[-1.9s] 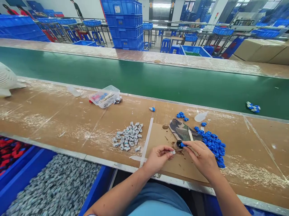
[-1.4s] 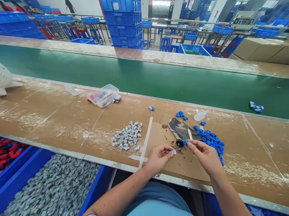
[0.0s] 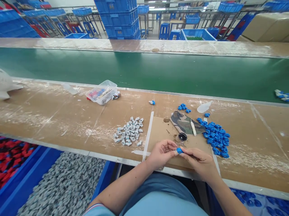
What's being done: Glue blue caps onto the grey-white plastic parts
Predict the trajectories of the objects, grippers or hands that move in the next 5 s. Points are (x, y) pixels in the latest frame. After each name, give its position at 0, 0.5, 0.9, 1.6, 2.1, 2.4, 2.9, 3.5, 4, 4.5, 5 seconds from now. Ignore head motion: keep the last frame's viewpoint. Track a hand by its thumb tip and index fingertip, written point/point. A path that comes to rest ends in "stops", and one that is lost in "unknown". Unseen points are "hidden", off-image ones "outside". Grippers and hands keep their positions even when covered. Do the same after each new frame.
blue cap: (179, 151) (182, 153) (181, 152) (162, 113) (153, 107) stops
grey-white plastic part: (176, 151) (178, 154) (178, 153) (159, 113) (156, 107) stops
blue cap: hidden hidden hidden (217, 151) (209, 150) (203, 149) (188, 138) (188, 137) (182, 146) (180, 151) (180, 151)
grey-white plastic part: hidden hidden hidden hidden hidden (151, 144) (172, 148) (175, 145) (176, 147) (176, 152) (176, 152)
left hand: (182, 153)/(178, 147) (183, 154)/(181, 156) (183, 154)/(180, 156) (160, 114)/(161, 115) (139, 146)/(143, 146) (153, 148)/(154, 144) (177, 149)/(173, 145) (179, 147)/(175, 144) (179, 149)/(176, 146) (181, 154)/(179, 149) (180, 154)/(177, 149)
right hand: (182, 154)/(179, 151) (183, 156)/(181, 153) (182, 155)/(179, 154) (216, 154)/(215, 149) unknown

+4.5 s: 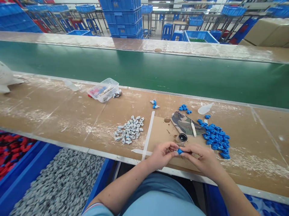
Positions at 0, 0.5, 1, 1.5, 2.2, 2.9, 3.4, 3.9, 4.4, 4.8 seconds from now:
blue cap: (180, 151) (180, 152) (179, 153) (181, 151) (182, 153) (183, 153) (158, 112) stops
grey-white plastic part: (176, 152) (176, 152) (176, 154) (177, 153) (178, 154) (180, 153) (155, 112) stops
blue cap: hidden hidden hidden hidden hidden hidden hidden (212, 155) (199, 154) (196, 151)
left hand: (181, 154)/(179, 150) (180, 154)/(177, 149) (179, 156)/(179, 151) (181, 153)/(182, 157) (180, 155)/(179, 161) (179, 152)/(177, 158) (155, 112)/(155, 113) (140, 131)/(144, 132) (178, 152)/(173, 149) (182, 155)/(177, 151)
right hand: (183, 153)/(179, 152) (183, 154)/(180, 152) (183, 155)/(179, 156) (185, 155)/(182, 152) (185, 157)/(182, 155) (189, 154)/(184, 153) unknown

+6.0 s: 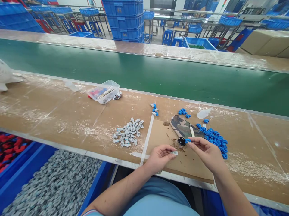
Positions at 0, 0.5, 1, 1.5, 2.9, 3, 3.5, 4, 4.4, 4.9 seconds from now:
blue cap: (187, 141) (180, 153) (179, 159) (176, 155) (158, 120) stops
grey-white plastic part: (175, 153) (176, 154) (176, 160) (174, 156) (156, 119) stops
blue cap: hidden hidden hidden hidden (211, 150) (207, 156) (199, 150) (192, 146) (186, 142) (188, 141)
grey-white plastic part: hidden hidden hidden hidden hidden hidden (135, 141) (149, 139) (163, 148) (169, 148)
left hand: (179, 156)/(175, 151) (179, 157)/(176, 150) (181, 163)/(178, 155) (180, 157)/(175, 151) (139, 134)/(141, 137) (140, 133)/(142, 136) (136, 135)/(140, 136) (147, 140)/(150, 143) (162, 151)/(167, 148) (171, 149)/(172, 147)
right hand: (188, 143)/(186, 140) (182, 156)/(180, 150) (184, 160)/(177, 161) (179, 159)/(175, 156) (209, 159)/(207, 153) (205, 159)/(203, 152) (198, 155)/(196, 147) (194, 150)/(191, 143) (191, 145)/(186, 140) (190, 143)/(186, 140)

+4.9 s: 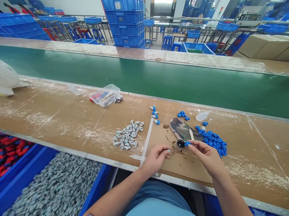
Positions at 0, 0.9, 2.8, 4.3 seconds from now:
blue cap: (187, 144) (176, 159) (158, 122) (158, 122)
grey-white plastic part: (168, 151) (172, 161) (156, 120) (156, 120)
blue cap: hidden hidden (211, 158) (181, 151)
left hand: (170, 151)/(171, 150) (175, 163)/(176, 154) (141, 130)/(142, 131) (174, 155)/(173, 149)
right hand: (188, 145)/(186, 142) (179, 161)/(175, 160) (208, 160)/(209, 153) (182, 154)/(180, 149)

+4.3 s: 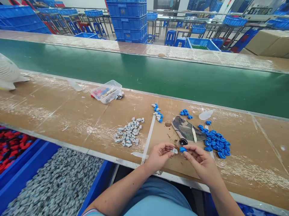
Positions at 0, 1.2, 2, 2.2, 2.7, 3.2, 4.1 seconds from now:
blue cap: (183, 150) (176, 151) (151, 121) stops
grey-white plastic part: (175, 151) (173, 152) (150, 118) stops
blue cap: hidden hidden hidden (222, 154) (220, 153) (206, 150) (188, 143)
grey-white plastic part: hidden hidden hidden hidden hidden (167, 148) (172, 152)
left hand: (177, 154)/(175, 148) (177, 152)/(173, 147) (141, 122)/(142, 121) (140, 123)/(141, 123) (141, 123)/(145, 122) (168, 148)/(169, 145) (176, 153)/(174, 152)
right hand: (185, 153)/(183, 148) (181, 159)/(178, 151) (221, 152)/(217, 148) (214, 147)/(213, 145) (215, 152)/(215, 152) (206, 154)/(203, 146) (190, 146)/(187, 142)

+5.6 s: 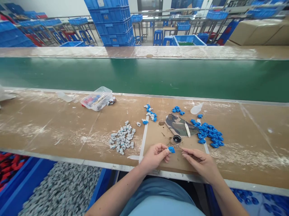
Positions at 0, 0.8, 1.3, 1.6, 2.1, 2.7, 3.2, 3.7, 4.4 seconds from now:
blue cap: (172, 149) (176, 155) (156, 129) hidden hidden hidden hidden hidden hidden
grey-white plastic part: (168, 150) (173, 156) (153, 130) hidden hidden hidden hidden hidden hidden
blue cap: hidden hidden (202, 142) (201, 141) (206, 143) (180, 139) (181, 141) (174, 151) (174, 148)
grey-white plastic part: hidden hidden hidden hidden hidden (168, 147) (170, 148) (170, 153) (170, 150)
left hand: (171, 149)/(169, 151) (178, 154)/(175, 156) (155, 131)/(155, 131) (137, 123)/(139, 119) (133, 131)/(138, 129) (166, 149)/(171, 147) (172, 150)/(171, 149) (173, 153)/(174, 153) (173, 148)/(172, 152)
right hand: (184, 155)/(180, 149) (179, 157)/(174, 153) (204, 145)/(203, 143) (199, 140)/(203, 142) (201, 143)/(203, 139) (183, 142)/(178, 137) (183, 144)/(180, 140) (177, 152)/(173, 151) (176, 152)/(172, 148)

